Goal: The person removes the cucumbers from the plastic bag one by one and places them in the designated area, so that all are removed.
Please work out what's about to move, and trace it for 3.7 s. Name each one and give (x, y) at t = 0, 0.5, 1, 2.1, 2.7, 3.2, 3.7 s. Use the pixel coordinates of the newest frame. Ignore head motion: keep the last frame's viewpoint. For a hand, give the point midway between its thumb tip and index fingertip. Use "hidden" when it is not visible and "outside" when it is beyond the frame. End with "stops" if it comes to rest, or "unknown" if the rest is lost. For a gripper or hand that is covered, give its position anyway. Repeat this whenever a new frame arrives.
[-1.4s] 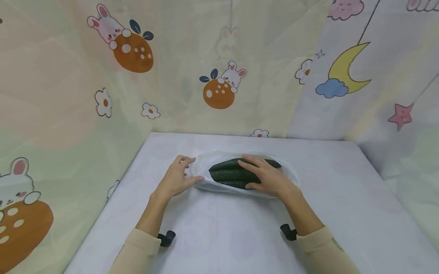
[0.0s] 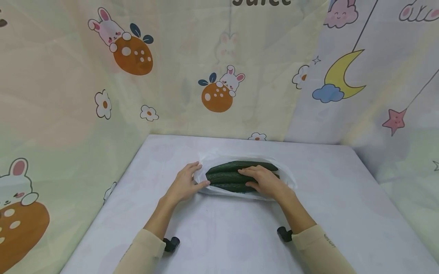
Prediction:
dark green cucumber: (240, 177) (240, 177) (240, 172) (276, 152) (297, 154) (325, 159) (346, 165)
left hand: (206, 175) (203, 179) (204, 184) (203, 186) (203, 185) (205, 186) (206, 187)
right hand: (244, 179) (243, 178) (245, 173) (284, 158) (307, 161) (329, 165) (353, 171)

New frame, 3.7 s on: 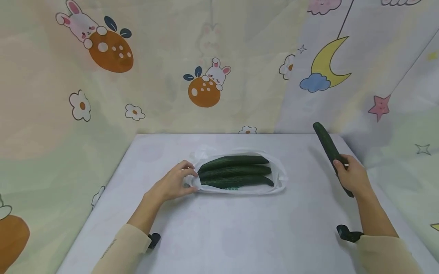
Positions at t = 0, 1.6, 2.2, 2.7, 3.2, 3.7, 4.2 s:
dark green cucumber: (333, 155) (355, 167) (352, 167) (354, 172) stops
right hand: (342, 159) (366, 171) (355, 164) (337, 156) (312, 149) (291, 147) (274, 150)

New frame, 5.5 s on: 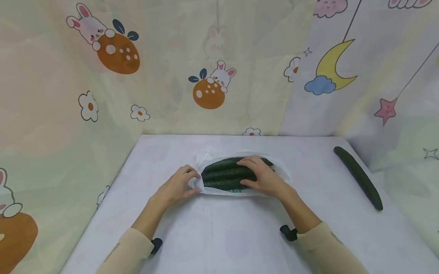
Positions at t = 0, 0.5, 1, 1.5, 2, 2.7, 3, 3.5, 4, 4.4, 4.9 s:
right hand: (241, 174) (237, 171) (235, 168) (235, 165) (235, 165) (234, 166) (235, 162) (234, 162) (231, 162) (231, 165) (236, 166)

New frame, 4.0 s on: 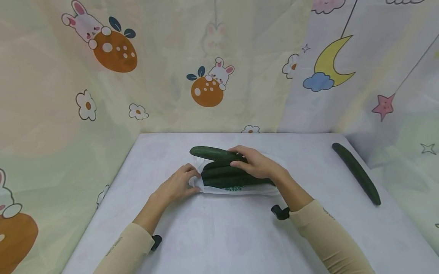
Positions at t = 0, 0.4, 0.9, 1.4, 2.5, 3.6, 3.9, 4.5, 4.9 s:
dark green cucumber: (230, 157) (231, 159) (237, 160) (250, 160) (285, 160) (326, 166) (337, 168) (347, 171) (347, 173)
right hand: (231, 160) (231, 162) (236, 164) (249, 162) (282, 159) (325, 159) (336, 161) (350, 164) (351, 165)

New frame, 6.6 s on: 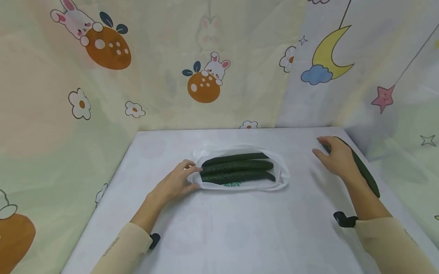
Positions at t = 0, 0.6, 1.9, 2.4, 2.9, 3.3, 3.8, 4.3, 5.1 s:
left hand: (202, 180) (197, 181) (195, 187) stops
right hand: (321, 145) (301, 149) (261, 159) (254, 165) (245, 169) (240, 172) (239, 175) (237, 179) (235, 180)

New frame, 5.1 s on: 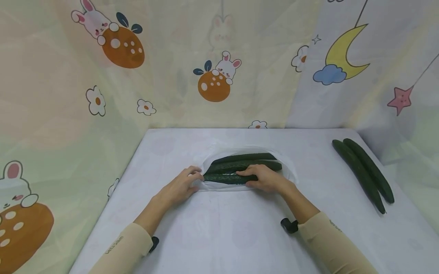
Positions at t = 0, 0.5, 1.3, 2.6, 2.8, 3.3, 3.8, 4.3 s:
dark green cucumber: (241, 180) (242, 178) (240, 162) (274, 136) (284, 133) (313, 141) (332, 152) (345, 162)
right hand: (243, 179) (245, 177) (252, 164) (286, 143) (295, 140) (321, 145) (339, 153) (351, 159)

